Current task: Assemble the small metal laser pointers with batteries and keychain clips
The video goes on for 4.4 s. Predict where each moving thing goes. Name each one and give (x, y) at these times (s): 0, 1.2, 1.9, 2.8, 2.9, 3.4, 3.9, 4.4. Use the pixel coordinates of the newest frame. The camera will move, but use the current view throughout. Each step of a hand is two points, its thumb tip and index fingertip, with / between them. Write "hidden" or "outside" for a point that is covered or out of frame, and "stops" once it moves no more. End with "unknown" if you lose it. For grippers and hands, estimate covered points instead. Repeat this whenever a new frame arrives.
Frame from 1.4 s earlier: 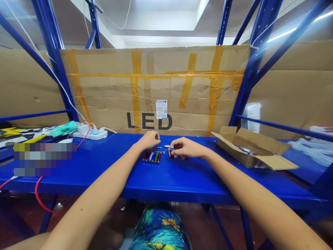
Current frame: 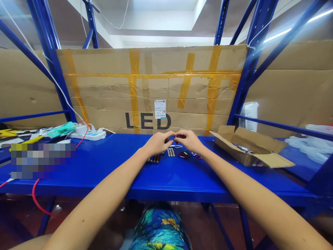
left hand: (171, 141)/(176, 137) (157, 148)/(157, 148) (171, 139)/(173, 139) (162, 141)/(165, 142) (161, 144)/(163, 145) (159, 148)/(159, 148) (171, 139)/(172, 140) (167, 140)/(170, 140)

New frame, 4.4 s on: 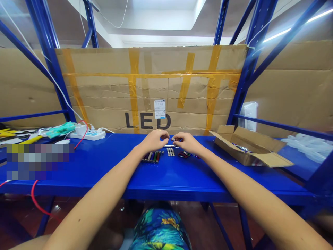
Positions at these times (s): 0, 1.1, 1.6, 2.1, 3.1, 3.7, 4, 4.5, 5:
left hand: (167, 140)/(170, 140) (168, 137)/(171, 136) (171, 137)/(170, 134) (172, 134)/(170, 132) (174, 138)/(172, 135) (173, 136)/(170, 133) (173, 137)/(172, 134) (174, 140)/(174, 138) (172, 134)/(169, 133)
right hand: (174, 142)/(171, 142) (174, 142)/(171, 142) (177, 140)/(174, 137) (176, 137)/(175, 139) (172, 139)/(177, 142) (173, 139)/(177, 138) (175, 137)/(177, 143) (175, 141)/(178, 146) (174, 137)/(172, 138)

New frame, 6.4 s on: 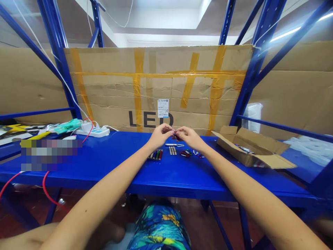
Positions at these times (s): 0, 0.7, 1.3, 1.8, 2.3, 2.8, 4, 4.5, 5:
red metal laser pointer: (176, 134) (165, 129) (172, 136) (172, 136) (173, 138) (171, 135) (175, 136) (174, 134) (178, 132)
metal keychain clip: hidden (181, 155) (179, 138) (178, 136) (178, 136) (179, 134) hidden hidden hidden
left hand: (175, 132)/(172, 130) (172, 131)/(170, 129) (176, 137)/(176, 138) (176, 137)/(176, 137) (175, 138)/(177, 128) (171, 134)/(172, 135) (172, 131)/(171, 134) (170, 124)/(171, 129) (152, 117)/(168, 122)
right hand: (175, 131)/(176, 132) (185, 157)/(184, 158) (178, 135)/(181, 137) (178, 137)/(181, 138) (179, 137)/(179, 140) (183, 133)/(182, 135) (182, 139)/(173, 136) (176, 135)/(176, 137) (180, 133)/(179, 135)

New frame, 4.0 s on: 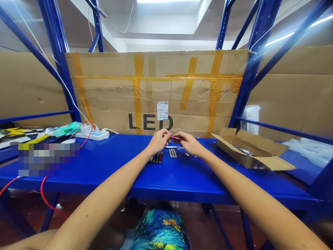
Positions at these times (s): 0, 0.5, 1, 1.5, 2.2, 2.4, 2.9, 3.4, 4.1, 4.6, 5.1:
red metal laser pointer: (175, 138) (174, 136) (178, 134) (178, 133) (178, 134) (179, 133) (179, 133) (179, 133) (178, 133) (180, 132) (180, 130)
left hand: (172, 134)/(171, 136) (170, 126)/(171, 131) (152, 120)/(168, 125) (154, 120)/(168, 126) stops
right hand: (182, 142)/(173, 139) (176, 138)/(176, 139) (180, 135)/(179, 138) (181, 134)/(180, 136) (181, 134)/(180, 136) (182, 133)/(180, 135) (183, 134)/(180, 135) (183, 134)/(179, 134) (182, 134)/(180, 134) (183, 133)/(179, 132) (185, 132)/(180, 131)

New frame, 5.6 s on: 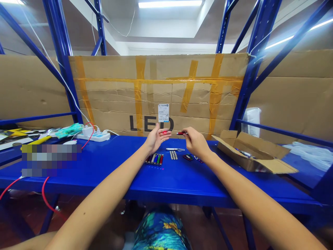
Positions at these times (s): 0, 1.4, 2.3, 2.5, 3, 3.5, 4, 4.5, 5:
red metal laser pointer: (181, 133) (176, 138) (173, 148) stops
dark red metal laser pointer: (161, 160) (161, 160) (161, 160) (161, 160) (161, 160) (161, 160) (162, 160) (178, 167) (186, 152)
left hand: (157, 122)/(170, 129) (171, 139)/(171, 139) (168, 146)/(169, 147) (169, 148)/(170, 148) (169, 148)/(171, 148) (163, 149)/(163, 150) (164, 153)/(163, 154) (169, 153)/(171, 154) (172, 157)/(173, 158)
right hand: (185, 134)/(181, 134) (179, 140)/(176, 134) (179, 147)/(178, 149) (179, 148)/(178, 149) (180, 149)/(178, 148) (176, 147)/(172, 148) (165, 162)/(160, 162) (183, 170)/(183, 169) (190, 156)/(190, 154)

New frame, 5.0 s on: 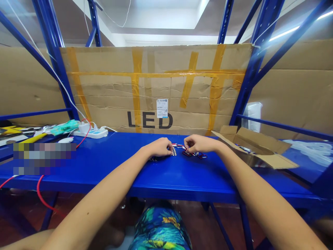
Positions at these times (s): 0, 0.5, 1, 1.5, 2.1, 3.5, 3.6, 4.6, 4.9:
dark red metal laser pointer: (185, 148) (179, 143) stops
silver button battery: hidden (169, 156) (169, 156) (169, 156) (170, 156) (171, 155) (171, 153) (174, 142) hidden
left hand: (171, 154)/(173, 154) (165, 153)/(169, 153) (170, 142)/(172, 142) (172, 141)/(176, 141) (167, 156)/(171, 157) (169, 156)/(169, 157) (168, 153)/(169, 153) (174, 145)/(178, 145) (168, 142)/(172, 143)
right hand: (189, 152)/(190, 151) (181, 147)/(178, 140) (179, 144)/(177, 143) (180, 145)/(177, 143) (180, 145)/(177, 145) (181, 146)/(177, 146) (181, 146)/(177, 146) (179, 146)/(177, 146) (178, 147)/(176, 146)

